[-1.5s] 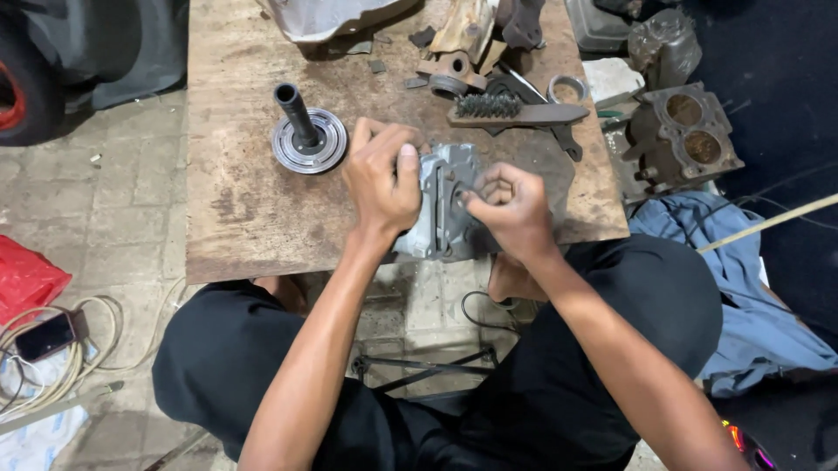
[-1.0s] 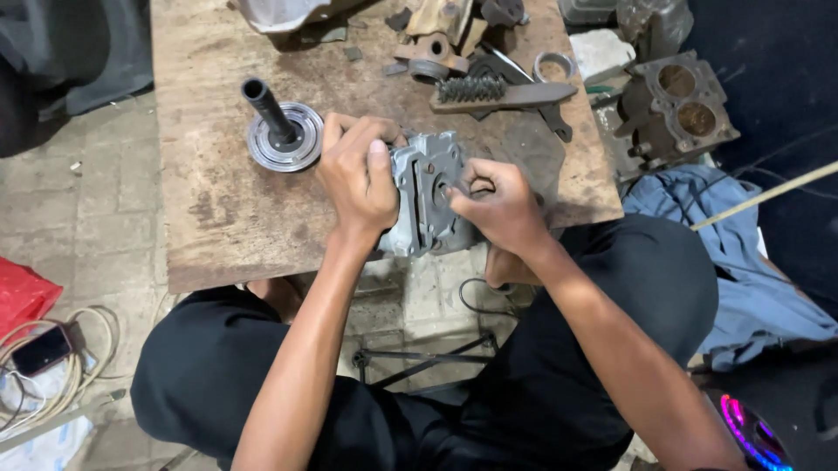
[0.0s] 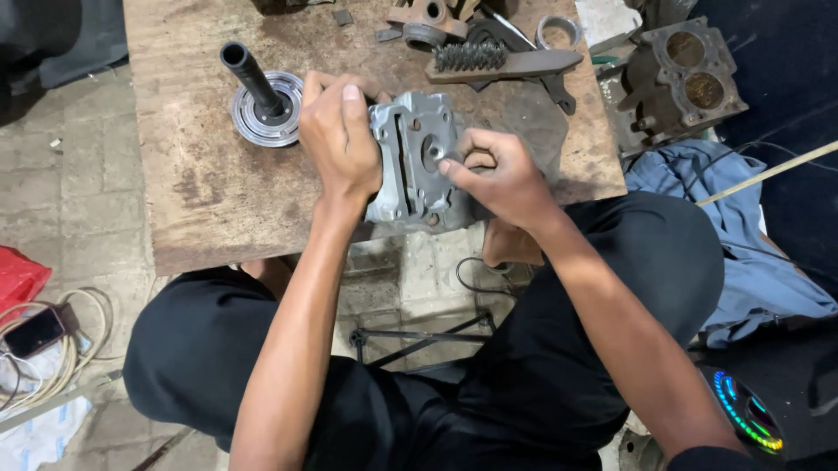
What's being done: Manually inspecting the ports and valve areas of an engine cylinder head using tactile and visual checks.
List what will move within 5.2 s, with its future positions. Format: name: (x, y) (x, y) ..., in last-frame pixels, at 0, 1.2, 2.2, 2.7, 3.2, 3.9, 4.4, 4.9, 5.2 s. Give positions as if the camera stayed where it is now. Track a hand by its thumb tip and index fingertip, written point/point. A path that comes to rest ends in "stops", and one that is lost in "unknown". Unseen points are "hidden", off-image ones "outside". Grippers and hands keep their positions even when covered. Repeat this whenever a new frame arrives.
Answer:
left hand: (344, 91)/(386, 102) (382, 107)/(401, 124) (361, 102)/(389, 122) (348, 100)/(383, 119) (337, 106)/(379, 120) (339, 104)/(380, 119) (357, 102)/(386, 117) (357, 107)/(382, 119) (359, 113)/(388, 124)
right hand: (441, 162)/(467, 174) (450, 171)/(473, 188) (447, 161)/(463, 190) (447, 152)/(459, 177) (461, 138)/(456, 158) (451, 162)/(452, 145) (439, 151)/(449, 142) (443, 146)/(451, 141) (447, 171)/(453, 168)

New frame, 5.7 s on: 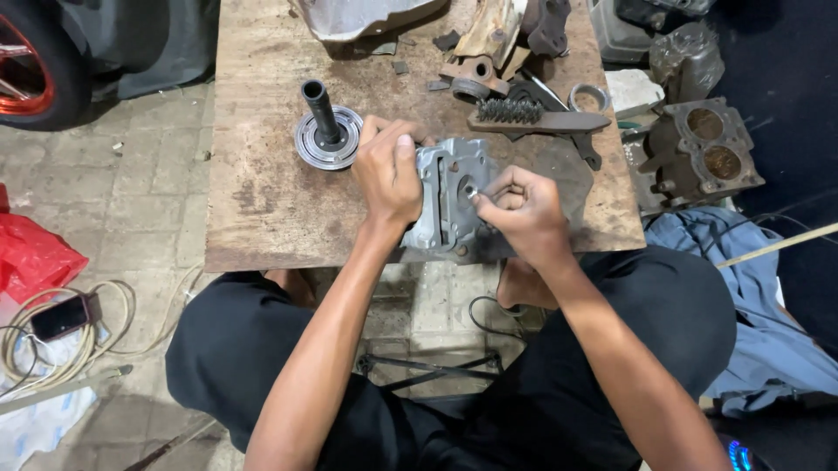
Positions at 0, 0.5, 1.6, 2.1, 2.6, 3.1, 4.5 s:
grey metal engine cylinder head: (446, 196) (453, 201) (460, 202) stops
left hand: (404, 136)/(429, 151) (417, 148)/(435, 158) (440, 147)/(447, 152) (434, 148)/(446, 159) (433, 146)/(446, 160) (427, 149)/(442, 159) (469, 201)/(446, 149)
right hand: (477, 199)/(486, 198) (481, 205)/(488, 205) (486, 193)/(497, 189) (500, 183)/(502, 170) (486, 207)/(493, 204) (482, 209)/(488, 210) (480, 192)/(488, 189)

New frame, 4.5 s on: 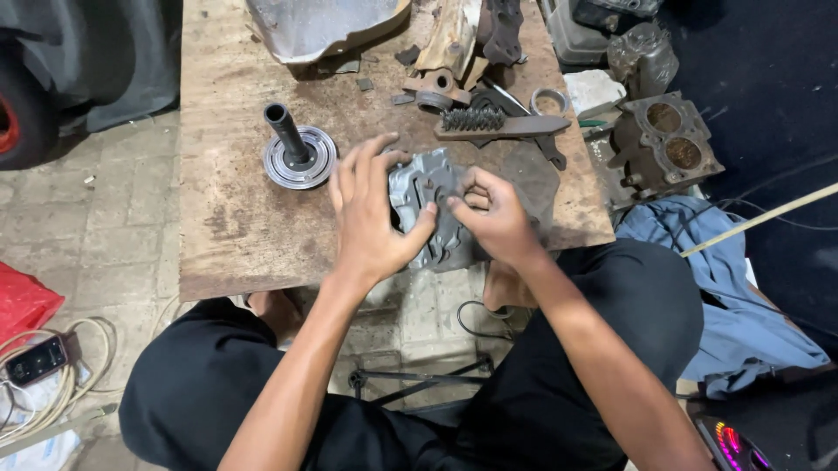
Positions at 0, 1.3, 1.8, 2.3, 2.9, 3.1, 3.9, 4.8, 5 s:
grey metal engine cylinder head: (428, 208) (425, 209) (419, 206) (413, 200) (413, 202) (423, 207) (409, 201) stops
left hand: (434, 208)/(407, 159) (427, 208)/(406, 169) (422, 198)/(402, 161) (410, 186)/(391, 155) (411, 186)/(393, 156) (425, 200)/(405, 164) (404, 185)/(387, 155) (393, 191)/(381, 161) (397, 190)/(383, 161)
right hand: (447, 198)/(455, 195) (447, 205)/(460, 213) (448, 205)/(472, 219) (445, 197)/(458, 208) (438, 203)/(452, 206) (450, 197)/(463, 209) (442, 186)/(452, 200) (466, 174)/(465, 178) (458, 196)/(462, 170)

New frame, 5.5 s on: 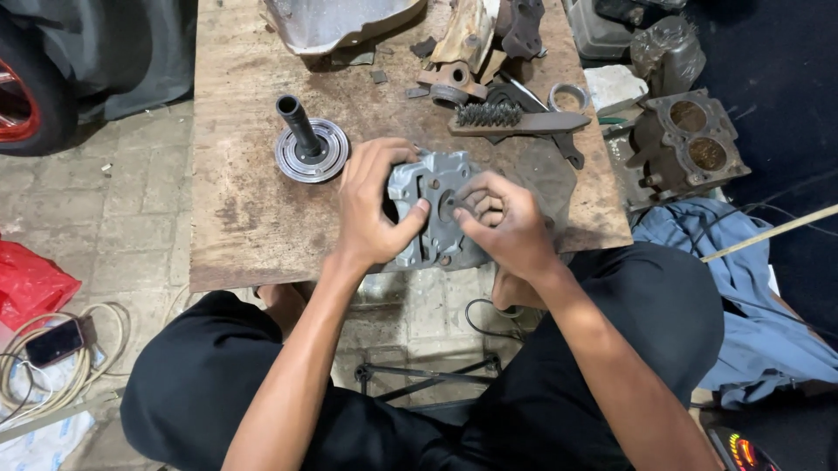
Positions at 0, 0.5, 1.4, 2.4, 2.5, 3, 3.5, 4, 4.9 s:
left hand: (427, 203)/(414, 167) (431, 204)/(416, 166) (441, 215)/(425, 178) (431, 202)/(416, 168) (430, 203)/(416, 167) (426, 193)/(411, 160) (441, 201)/(422, 165) (444, 207)/(427, 172) (447, 206)/(430, 168)
right hand: (457, 210)/(457, 196) (460, 207)/(469, 200) (463, 207)/(471, 203) (461, 202)/(468, 199) (458, 211)/(467, 208) (459, 206)/(465, 212) (467, 203)/(473, 205) (469, 201)/(473, 201) (467, 199)/(474, 195)

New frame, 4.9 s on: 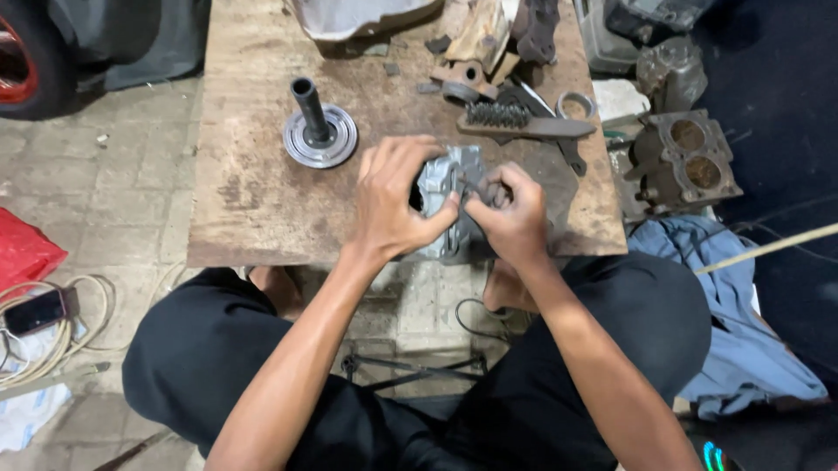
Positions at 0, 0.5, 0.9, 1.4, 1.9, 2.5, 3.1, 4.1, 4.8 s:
grey metal engine cylinder head: (448, 203) (444, 199) (449, 202) (445, 201) (449, 200) (452, 203) (446, 200) (437, 195) (430, 198)
left hand: (456, 197)/(442, 158) (445, 186)/(436, 151) (450, 193)/(440, 160) (446, 187)/(434, 153) (449, 188)/(439, 153) (451, 191)/(441, 155) (445, 184)/(435, 149) (436, 175)/(428, 144) (423, 193)/(416, 159)
right hand: (473, 194)/(481, 190) (469, 192)/(476, 189) (471, 194)/(478, 193) (469, 192)/(473, 188) (469, 203)/(473, 199) (471, 189)/(476, 184) (469, 203)/(471, 196) (465, 184)/(472, 176) (483, 180)/(477, 182)

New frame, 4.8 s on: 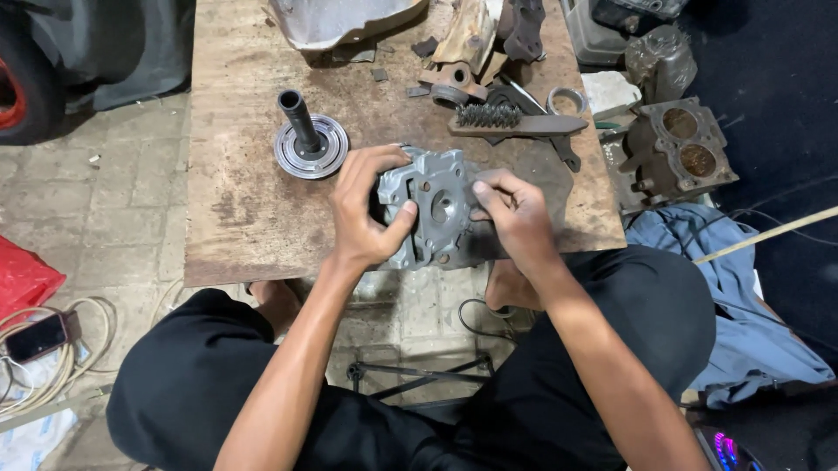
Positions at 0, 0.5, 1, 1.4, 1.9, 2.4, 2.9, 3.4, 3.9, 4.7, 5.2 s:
left hand: (416, 202)/(407, 168) (398, 200)/(392, 167) (409, 207)/(397, 171) (415, 209)/(401, 172) (412, 208)/(402, 172) (408, 204)/(398, 170) (395, 196)/(391, 164) (404, 202)/(397, 168) stops
right hand: (476, 184)/(470, 186) (467, 194)/(466, 199) (467, 195)/(469, 200) (467, 202)/(467, 193) (454, 218)/(464, 216) (453, 217)/(443, 212) (472, 193)/(467, 183) (443, 223)/(450, 211) (450, 213)/(449, 206) (450, 211)/(453, 202) (447, 217)/(449, 207)

